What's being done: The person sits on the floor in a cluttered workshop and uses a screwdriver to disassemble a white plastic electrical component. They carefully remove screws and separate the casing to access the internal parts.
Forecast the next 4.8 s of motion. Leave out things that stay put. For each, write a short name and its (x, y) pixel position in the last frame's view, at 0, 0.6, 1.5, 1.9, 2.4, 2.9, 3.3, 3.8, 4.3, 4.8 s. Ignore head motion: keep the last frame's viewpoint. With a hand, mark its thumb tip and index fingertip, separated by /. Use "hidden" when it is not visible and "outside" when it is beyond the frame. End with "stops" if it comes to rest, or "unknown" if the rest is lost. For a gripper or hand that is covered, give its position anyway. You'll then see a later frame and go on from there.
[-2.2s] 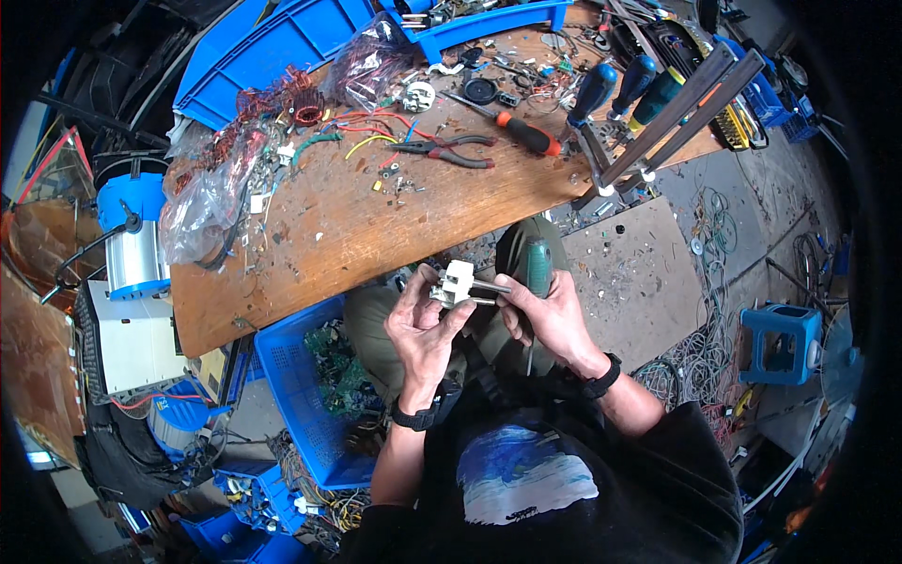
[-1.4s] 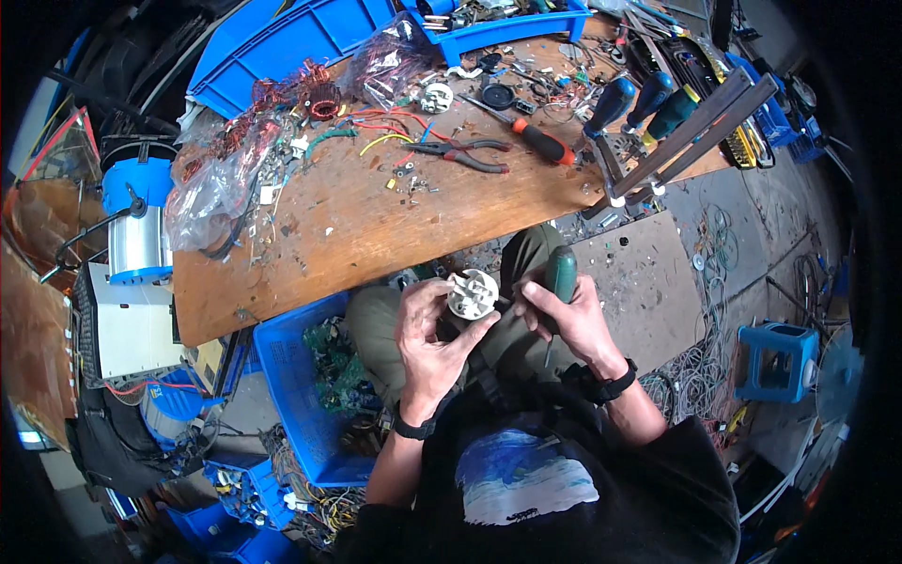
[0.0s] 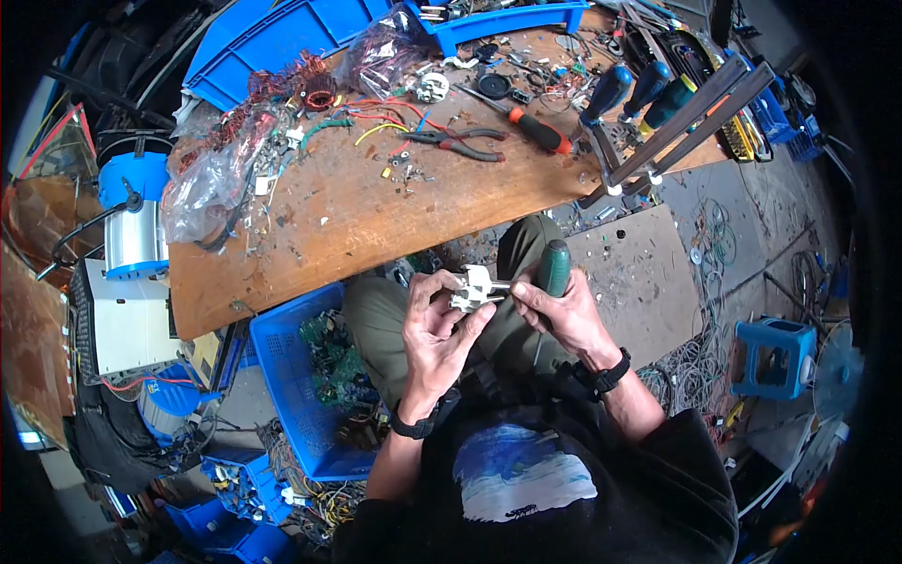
green-handled screwdriver: (552, 281) (557, 277) (549, 279) (547, 280) (541, 285) (539, 286) (543, 283) (538, 288) (544, 285) (534, 290)
left hand: (488, 313)/(458, 277) (496, 314)/(464, 283) (490, 313)/(459, 283) (494, 314)/(456, 282) (497, 313)/(459, 279) (493, 312)/(450, 273) (491, 315)/(454, 274) (492, 312)/(468, 279) (480, 306)/(471, 287) (468, 301)/(460, 280)
right hand: (518, 284)/(518, 295) (524, 279)/(522, 292) (513, 280)/(510, 292) (514, 278)/(505, 283) (509, 284)/(496, 280) (506, 289)/(499, 287) (513, 282)/(500, 277) (506, 290)/(501, 284) (508, 286)/(507, 280) (504, 294)/(497, 282)

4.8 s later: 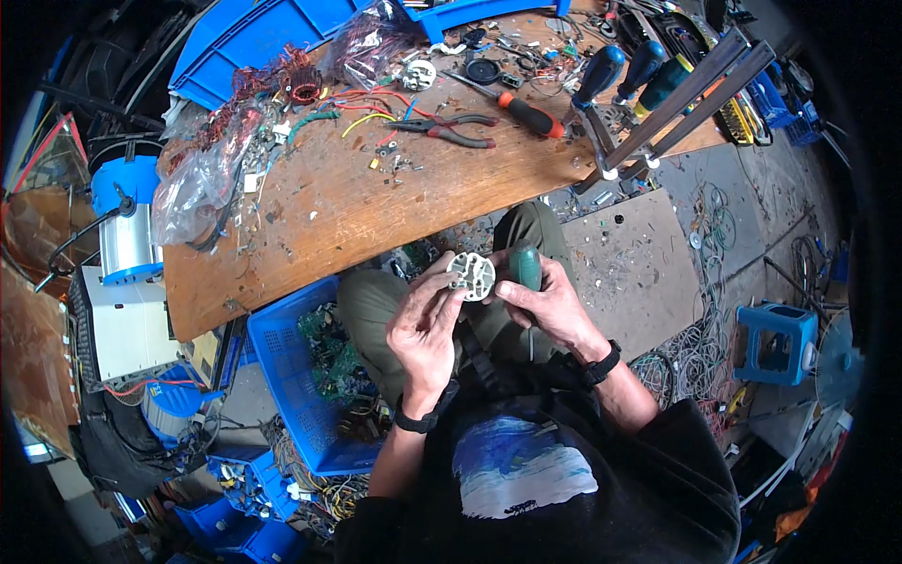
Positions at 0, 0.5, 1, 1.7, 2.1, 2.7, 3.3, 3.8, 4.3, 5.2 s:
white plug insert with metal pins: (471, 276) (477, 273) (475, 279) (440, 269) (449, 271) (452, 265) (455, 266) (454, 276) (472, 285) (477, 281)
left hand: (460, 293)/(450, 271) (481, 303)/(458, 260) (484, 305)/(449, 265) (419, 276)/(427, 254) (423, 274)/(443, 261) (433, 280)/(440, 243) (437, 280)/(443, 250) (463, 303)/(422, 244) (487, 311)/(450, 260) (484, 307)/(447, 259)

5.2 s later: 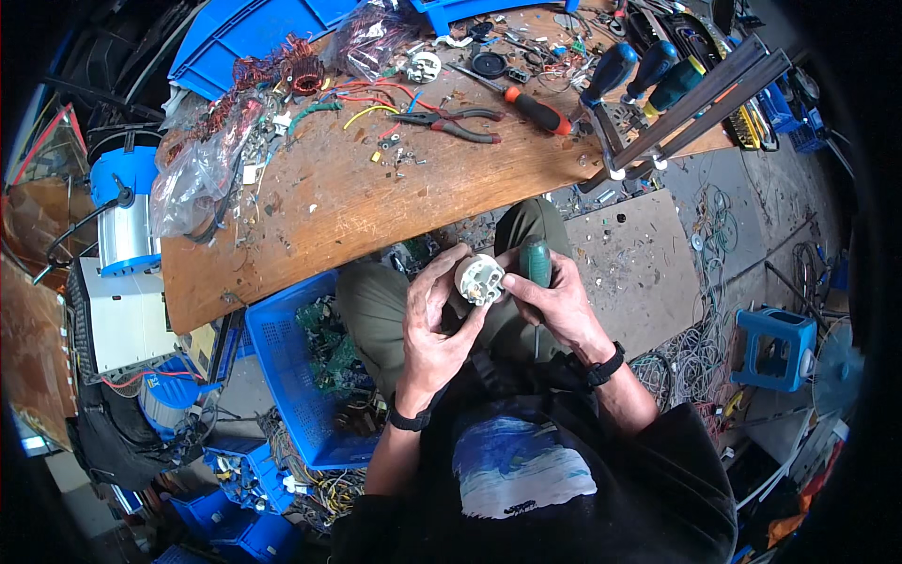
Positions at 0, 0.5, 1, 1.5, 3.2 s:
white plug insert with metal pins: (479, 279) (485, 282) (479, 283) (429, 292) (374, 350)
left hand: (486, 305)/(449, 256) (485, 306)/(462, 260) (490, 312)/(486, 296) (422, 308)/(447, 312) (393, 359)/(403, 371)
right hand: (504, 279)/(505, 273) (511, 272)/(505, 270) (507, 267)/(498, 274) (536, 231)/(508, 250) (412, 88)/(415, 47)

